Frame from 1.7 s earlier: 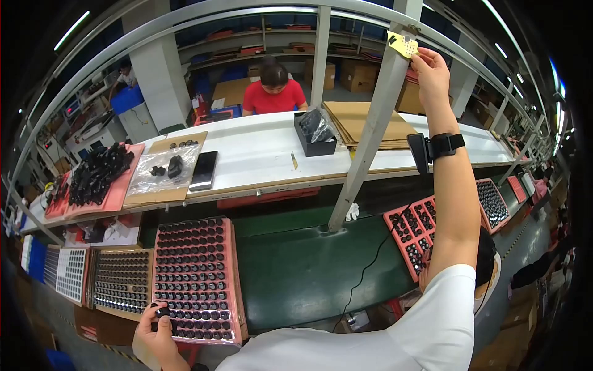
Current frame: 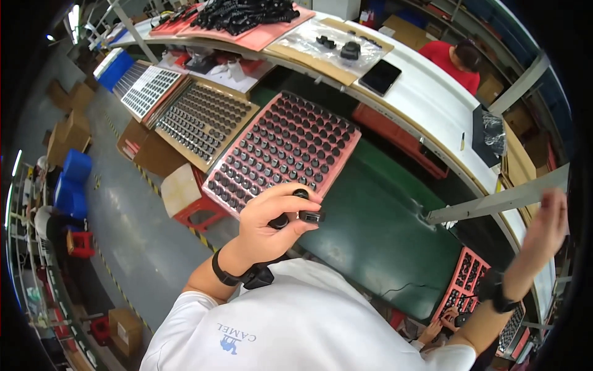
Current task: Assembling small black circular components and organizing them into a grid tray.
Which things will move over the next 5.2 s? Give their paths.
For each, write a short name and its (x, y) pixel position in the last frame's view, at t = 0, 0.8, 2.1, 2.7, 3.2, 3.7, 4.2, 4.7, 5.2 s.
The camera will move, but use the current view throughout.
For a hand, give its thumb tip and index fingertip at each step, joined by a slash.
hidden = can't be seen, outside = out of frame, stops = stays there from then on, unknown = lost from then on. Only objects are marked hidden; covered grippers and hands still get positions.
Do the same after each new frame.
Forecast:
black round cap: (310, 217) (288, 240) (287, 229) (301, 103) (364, 41) hidden hidden hidden hidden
stack of black oval pieces: (278, 221) (260, 248) (254, 233) (177, 185) (153, 186) (164, 181) (172, 168) (166, 166) (159, 214)
black oval piece with white logo: (300, 195) (275, 220) (271, 207) hidden hidden hidden (181, 157) (176, 154) (170, 209)
left hand: (308, 221)/(311, 205) (293, 244)/(290, 227) (292, 235)/(288, 215) (198, 182)/(194, 167) (161, 175)/(164, 172) (173, 175)/(176, 173) (181, 163)/(179, 151) (177, 160)/(176, 147) (171, 212)/(171, 190)
right hand: (556, 206)/(552, 197) (302, 245)/(302, 240) (299, 234)/(293, 221) (305, 102)/(304, 95) (362, 40)/(363, 38) (371, 40)/(379, 41) (380, 39)/(384, 39) (338, 19)/(334, 19) (177, 214)/(170, 203)

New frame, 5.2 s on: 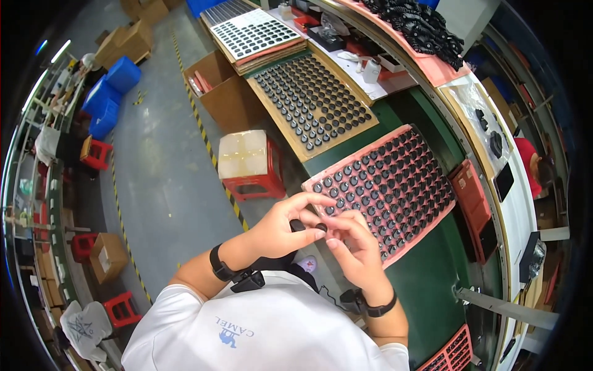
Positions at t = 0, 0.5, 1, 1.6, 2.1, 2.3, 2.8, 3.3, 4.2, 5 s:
stack of black oval pieces: (296, 225) (193, 179) (195, 115) (211, 73) (208, 73) (208, 72) (206, 72) (225, 78) (255, 77) (249, 80)
black oval piece with white logo: (320, 228) (247, 162) (208, 125) (249, 81) (253, 58) (251, 57) (243, 67) (234, 79) (272, 84) (264, 83)
black round cap: hidden (239, 55) (239, 55) (239, 55) (239, 55) (239, 55) (237, 55) (233, 79) (264, 83) (258, 85)
left hand: (319, 233)/(331, 205) (206, 191)/(220, 168) (206, 117)/(218, 111) (219, 61)/(222, 62) (217, 59)/(218, 58) (221, 65)/(222, 65) (212, 68)/(214, 68) (230, 80)/(239, 77) (259, 83)/(268, 80) (255, 88)/(263, 79)
right hand: (329, 241)/(326, 222) (206, 194)/(202, 177) (209, 130)/(210, 121) (247, 85)/(248, 81) (252, 59)/(256, 56) (250, 59)/(254, 57) (238, 58)/(241, 53) (233, 83)/(236, 76) (277, 82)/(275, 83) (260, 82)/(266, 81)

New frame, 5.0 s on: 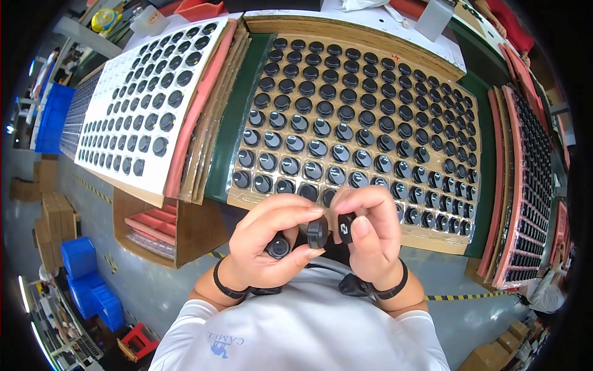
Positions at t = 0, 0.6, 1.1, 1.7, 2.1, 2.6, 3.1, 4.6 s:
stack of black oval pieces: (277, 246) (275, 249) (283, 237) (289, 222) (300, 220) (312, 233) (324, 246) (293, 244)
black oval piece with white logo: (346, 227) (336, 231) (332, 225) hidden hidden hidden hidden (380, 229)
black round cap: (317, 233) (314, 236) (320, 225) (441, 160) (452, 168) (446, 164) (439, 160) (334, 230)
left hand: (314, 246)/(319, 209) (310, 248)/(316, 213) (318, 242)/(319, 199) (317, 232)/(318, 185) (275, 210)/(323, 168) (286, 235)/(331, 169) (318, 233)/(349, 185) (330, 250)/(329, 212)
right hand: (336, 239)/(334, 210) (346, 233)/(334, 202) (330, 240)/(333, 212) (446, 169)/(449, 158) (442, 169)/(447, 155) (321, 250)/(310, 234) (435, 174)/(441, 164) (400, 224)/(376, 205)

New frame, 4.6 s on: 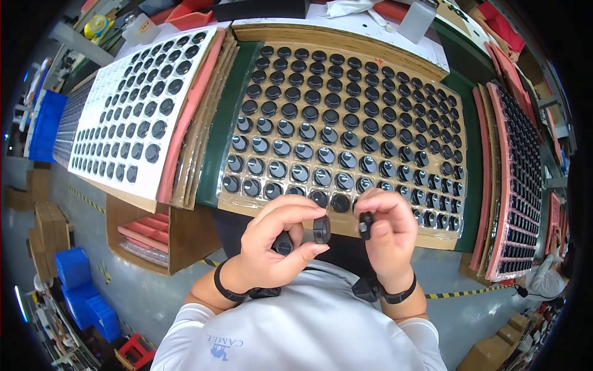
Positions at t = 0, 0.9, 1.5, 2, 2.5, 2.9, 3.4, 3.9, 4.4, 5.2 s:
stack of black oval pieces: (283, 244) (284, 243) (285, 243) (293, 229) (299, 231) (301, 237) (308, 247) (306, 237) (309, 240) (282, 236)
black oval piece with white logo: (366, 225) (350, 226) (335, 229) hidden hidden hidden hidden hidden hidden (360, 214)
black round cap: (322, 229) (323, 230) (323, 230) (419, 170) (435, 164) stops
black round cap: (447, 168) (447, 168) (447, 168) (446, 167) (446, 166) (449, 168) (453, 169) (456, 171) (359, 230) (319, 227)
right hand: (385, 219)/(362, 203) (343, 236)/(340, 207) (333, 246)/(338, 212) (425, 181)/(431, 167) (441, 166)/(446, 156) (336, 242)/(330, 229) (334, 253)/(332, 236) (453, 170)/(458, 163) (362, 247)/(367, 227) (376, 212)/(350, 204)

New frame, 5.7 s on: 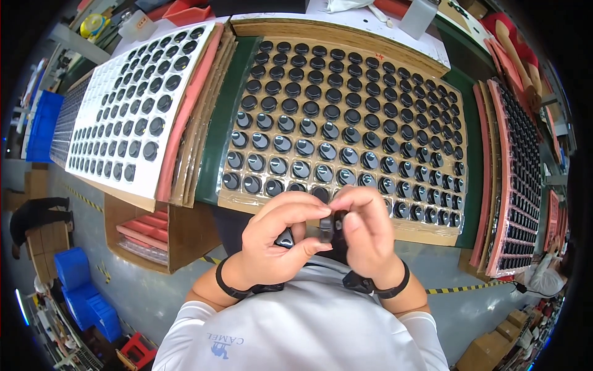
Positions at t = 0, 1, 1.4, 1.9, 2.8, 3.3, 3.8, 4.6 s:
stack of black oval pieces: (284, 239) (280, 238) (285, 232) (287, 236) (290, 243) (280, 239) (248, 227) (194, 213)
black oval piece with white logo: (340, 225) (331, 226) (345, 212) hidden hidden hidden hidden hidden
black round cap: (326, 228) (320, 227) (336, 211) (451, 166) hidden hidden hidden hidden
left hand: (325, 241)/(324, 210) (321, 240)/(318, 207) (322, 240)/(316, 192) (302, 227)/(316, 193) (272, 184)/(324, 180) (263, 182)/(311, 186) (250, 210)/(273, 226) (220, 210)/(217, 194)
right hand: (337, 224)/(338, 196) (346, 235)/(340, 202) (354, 220)/(359, 199) (455, 167)/(460, 163) (298, 249)/(290, 227) (286, 246)/(285, 222) (259, 219)/(253, 199) (252, 102)/(258, 91)

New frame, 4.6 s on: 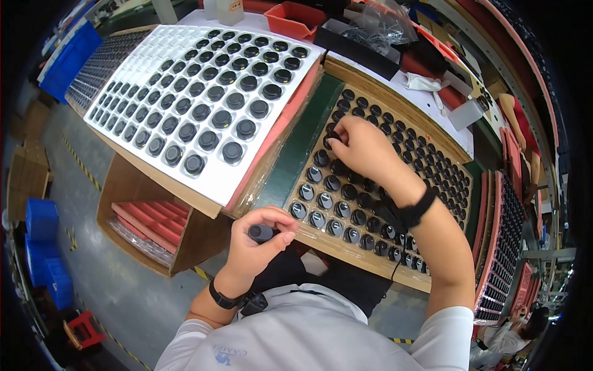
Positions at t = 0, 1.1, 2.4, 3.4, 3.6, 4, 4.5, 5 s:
stack of black oval pieces: (261, 233) (324, 267) (330, 281) (299, 238) (294, 231) (296, 223) (290, 225) (291, 231)
black oval piece with white logo: hidden (397, 252) (376, 265) hidden hidden hidden hidden hidden
black round cap: (332, 140) (357, 257) (367, 265) (332, 142) stops
black round cap: (342, 151) (342, 151) (342, 151) hidden hidden hidden (346, 141) (332, 198)
left hand: (292, 237)/(292, 222) (352, 269)/(360, 241) (352, 275)/(365, 248) (292, 218)/(308, 224) (286, 213)/(303, 221) (287, 209)/(304, 211) (284, 204)/(305, 203) (314, 237)/(309, 207)
right hand: (333, 145)/(340, 137) (406, 252)/(389, 235) (383, 269)/(383, 248) (336, 144)/(339, 134) (331, 140)/(336, 131) (311, 184)/(316, 174) (345, 150)/(348, 141) (343, 202)/(342, 191)

